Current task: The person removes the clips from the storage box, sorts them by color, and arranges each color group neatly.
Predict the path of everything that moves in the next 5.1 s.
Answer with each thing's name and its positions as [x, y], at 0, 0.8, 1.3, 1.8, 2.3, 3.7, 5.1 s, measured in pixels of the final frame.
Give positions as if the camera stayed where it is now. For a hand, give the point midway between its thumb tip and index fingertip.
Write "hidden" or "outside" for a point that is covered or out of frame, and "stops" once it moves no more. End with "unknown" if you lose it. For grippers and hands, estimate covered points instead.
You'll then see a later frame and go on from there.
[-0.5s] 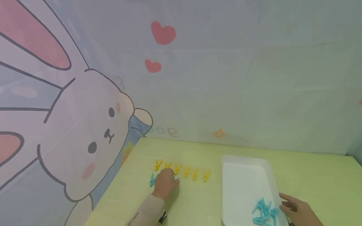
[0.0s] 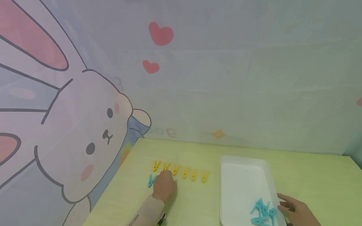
left hand: [172, 178] [172, 177] [184, 171] [209, 177] [234, 191] [255, 213] unknown

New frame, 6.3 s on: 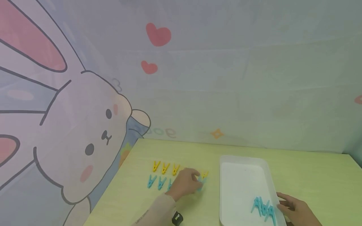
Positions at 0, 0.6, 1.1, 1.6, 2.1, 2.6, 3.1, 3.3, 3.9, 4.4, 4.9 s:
blue clothes clip: [201, 184] [188, 186] stops
left hand: [199, 176] [184, 178] [180, 183] [181, 183] [193, 171] [225, 175] [243, 189] [247, 190] [251, 197] [252, 201] [254, 205]

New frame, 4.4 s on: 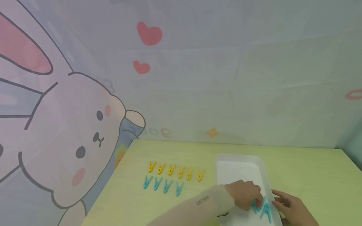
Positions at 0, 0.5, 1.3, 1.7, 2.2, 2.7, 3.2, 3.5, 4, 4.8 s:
blue clothes clip: [254, 205] [256, 210] [257, 212] [258, 206] [255, 198] [244, 191] [228, 183] [218, 183] [202, 185] [192, 185]
left hand: [247, 201] [249, 205] [252, 209] [253, 202] [253, 191] [242, 182] [227, 174] [217, 174] [201, 176] [188, 182]

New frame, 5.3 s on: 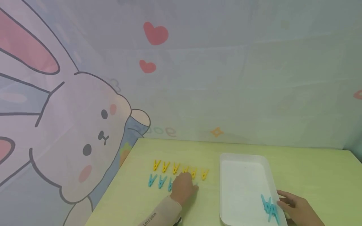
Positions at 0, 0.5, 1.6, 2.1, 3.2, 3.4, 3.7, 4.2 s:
blue clothes clip: [266, 203] [266, 203] [266, 203] [266, 203] [266, 206] [263, 205] [261, 206] [257, 197]
left hand: [192, 181] [193, 179] [238, 181] [253, 189] [259, 192] [259, 192] [259, 190] [254, 186]

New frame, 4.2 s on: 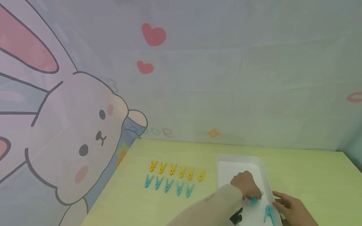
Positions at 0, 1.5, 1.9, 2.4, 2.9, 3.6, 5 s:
blue clothes clip: [253, 200] [213, 184] [193, 187] [166, 189] [148, 195] [141, 199] hidden
left hand: [250, 189] [212, 176] [193, 177] [168, 178] [150, 184] [143, 190] [165, 172]

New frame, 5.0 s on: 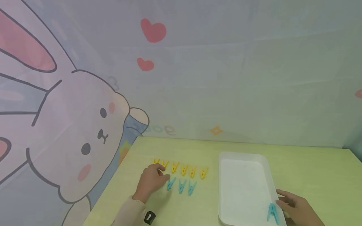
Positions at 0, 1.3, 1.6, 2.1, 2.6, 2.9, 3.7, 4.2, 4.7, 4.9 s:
blue clothes clip: [272, 212] [272, 212] [272, 212] [273, 213] [276, 217] [278, 218] [274, 220] [272, 215] [265, 206] [261, 203]
left hand: [167, 170] [253, 194] [261, 199] [266, 208] [269, 213] [267, 212] [266, 214] [267, 209] [265, 197] [260, 193]

